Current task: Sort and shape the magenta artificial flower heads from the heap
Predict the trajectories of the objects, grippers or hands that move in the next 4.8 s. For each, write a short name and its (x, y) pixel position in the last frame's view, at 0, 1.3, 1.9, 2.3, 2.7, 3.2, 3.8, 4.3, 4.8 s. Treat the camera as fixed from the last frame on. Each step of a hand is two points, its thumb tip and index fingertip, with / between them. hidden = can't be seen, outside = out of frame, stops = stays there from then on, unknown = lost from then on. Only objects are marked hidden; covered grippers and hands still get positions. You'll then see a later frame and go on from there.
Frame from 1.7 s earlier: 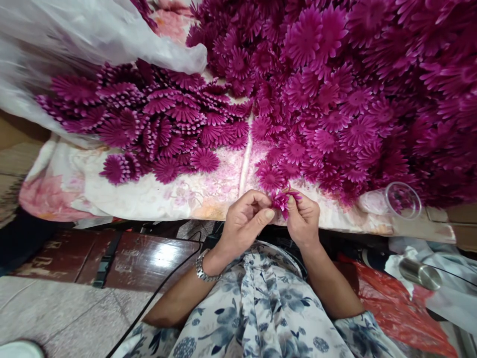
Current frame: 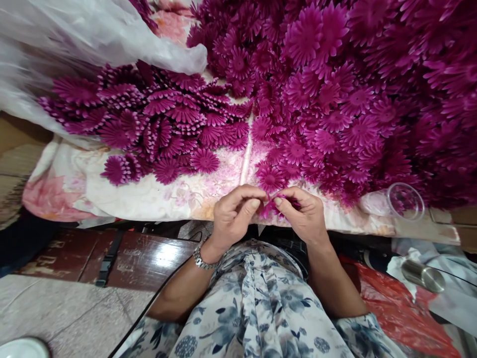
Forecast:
magenta artificial flower head: (269, 203) (276, 202) (252, 187) (256, 174) hidden hidden hidden hidden hidden
small stack of magenta flower heads: (204, 160) (204, 160) (204, 160) (204, 160) (204, 160) (198, 164) (245, 178) (265, 165) (278, 191)
left hand: (259, 202)/(265, 197) (271, 204)/(270, 207) (250, 186)/(246, 193) (243, 178)/(251, 170) (190, 178)/(198, 171) (190, 169)/(187, 178) (231, 183)/(229, 179) (238, 183)/(238, 176) (276, 189)/(273, 183)
right hand: (274, 200)/(271, 201) (277, 206)/(275, 182) (298, 185)/(296, 184) (258, 183)/(260, 160) (264, 162)/(261, 159) (265, 147)/(265, 123) (253, 173)/(250, 168) (278, 171)/(271, 161) (365, 201)/(372, 182)

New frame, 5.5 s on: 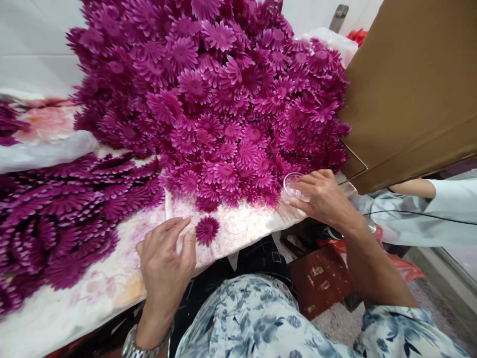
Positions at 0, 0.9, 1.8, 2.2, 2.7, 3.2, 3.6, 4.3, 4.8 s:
small stack of magenta flower heads: (206, 230) (206, 230) (200, 231) (159, 250) (154, 245) hidden hidden hidden hidden
left hand: (191, 231)/(192, 219) (99, 251)/(130, 210) (136, 255)/(147, 239) (111, 237)/(152, 251) (108, 234)/(137, 214) (49, 242)/(41, 210) (105, 227)/(132, 200) (106, 225)/(126, 195) (116, 230)/(130, 198)
right hand: (287, 198)/(293, 192) (110, 307)/(110, 240) (213, 234)/(202, 236) (178, 270)/(148, 281) (147, 230)/(122, 208) (73, 277)/(45, 239) (88, 238)/(87, 205) (107, 248)/(97, 210) (120, 228)/(118, 198)

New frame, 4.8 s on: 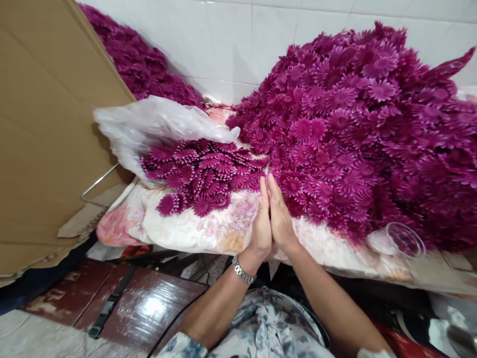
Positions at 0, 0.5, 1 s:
left hand: (264, 195)/(270, 178) (265, 203)/(278, 200) (251, 199)/(258, 216)
right hand: (272, 195)/(267, 176) (265, 203)/(260, 178) (260, 168)/(262, 170)

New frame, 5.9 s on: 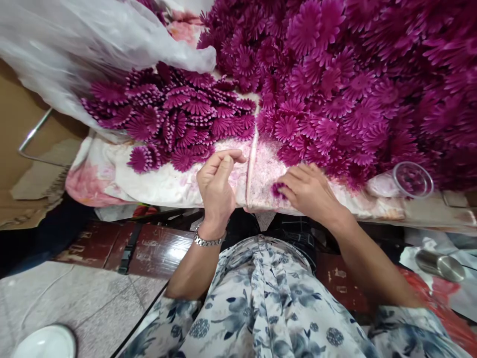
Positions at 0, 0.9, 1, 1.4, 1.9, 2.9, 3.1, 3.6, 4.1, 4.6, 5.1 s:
small stack of magenta flower heads: (279, 189) (270, 160) (268, 177) (259, 188) (253, 177) (268, 193) (263, 171) (254, 166) (278, 170) (256, 158) (265, 155)
left hand: (233, 157)/(242, 156) (213, 164)/(224, 162) (208, 163)/(219, 161) (209, 161)/(219, 159) (222, 161)/(232, 160) (228, 164)/(239, 164) (232, 165)/(241, 163) (230, 161)/(240, 159) (226, 158)/(236, 155) (231, 153)/(230, 139) (241, 160)/(245, 154)
right hand: (283, 182)/(282, 189) (276, 159)/(277, 164) (268, 170)/(270, 174) (257, 170)/(262, 176) (257, 165)/(260, 171) (274, 178)/(278, 183) (266, 163)/(269, 169) (255, 153)/(261, 159) (283, 165)/(285, 173) (261, 147)/(264, 155) (273, 149)/(273, 154)

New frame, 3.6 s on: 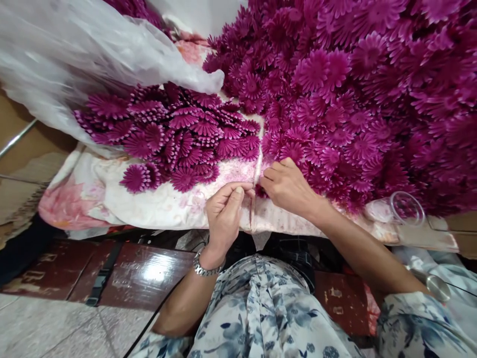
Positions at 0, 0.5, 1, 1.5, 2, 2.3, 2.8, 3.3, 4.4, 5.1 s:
small stack of magenta flower heads: (261, 189) (285, 194) (264, 182) (274, 180) (270, 195) (276, 198) (274, 199) (278, 205) (275, 205) (274, 200)
left hand: (242, 188)/(252, 186) (239, 185)/(247, 181) (242, 179)/(242, 165) (252, 187)/(257, 181) (268, 188)/(269, 172) (276, 191)/(277, 173) (274, 191)/(279, 187) (287, 209)/(287, 190) (284, 206)/(283, 189) (276, 195)/(275, 183)
right hand: (263, 176)/(268, 182) (290, 190)/(292, 197) (270, 172)/(271, 178) (282, 175)/(282, 179) (279, 218)/(274, 211) (277, 204)/(278, 192) (277, 204)/(280, 193) (282, 209)/(282, 205) (283, 204)/(279, 205) (300, 187)/(295, 187)

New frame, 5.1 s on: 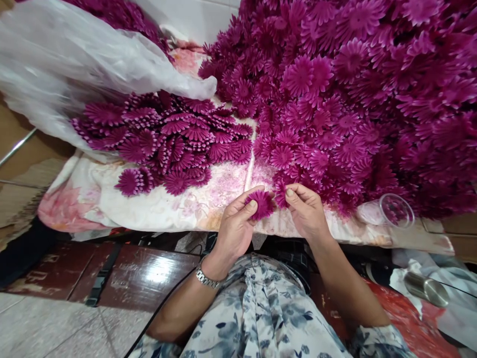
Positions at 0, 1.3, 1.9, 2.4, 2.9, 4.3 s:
small stack of magenta flower heads: (260, 204) (260, 208) (257, 213) (244, 212) (241, 201) (260, 206)
magenta artificial flower head: hidden hidden hidden (278, 195) (279, 176) hidden
magenta artificial flower head: hidden hidden hidden (258, 196) (256, 174) (256, 174)
left hand: (262, 199)/(263, 187) (271, 202)/(269, 207) (271, 206)/(263, 212) (255, 197)/(250, 200) (250, 185)/(249, 182) (261, 202)/(261, 186)
right hand: (286, 191)/(283, 190) (280, 200)/(277, 187) (270, 207)/(271, 209) (288, 196)/(286, 202) (290, 189)/(282, 182) (297, 174)/(293, 168)

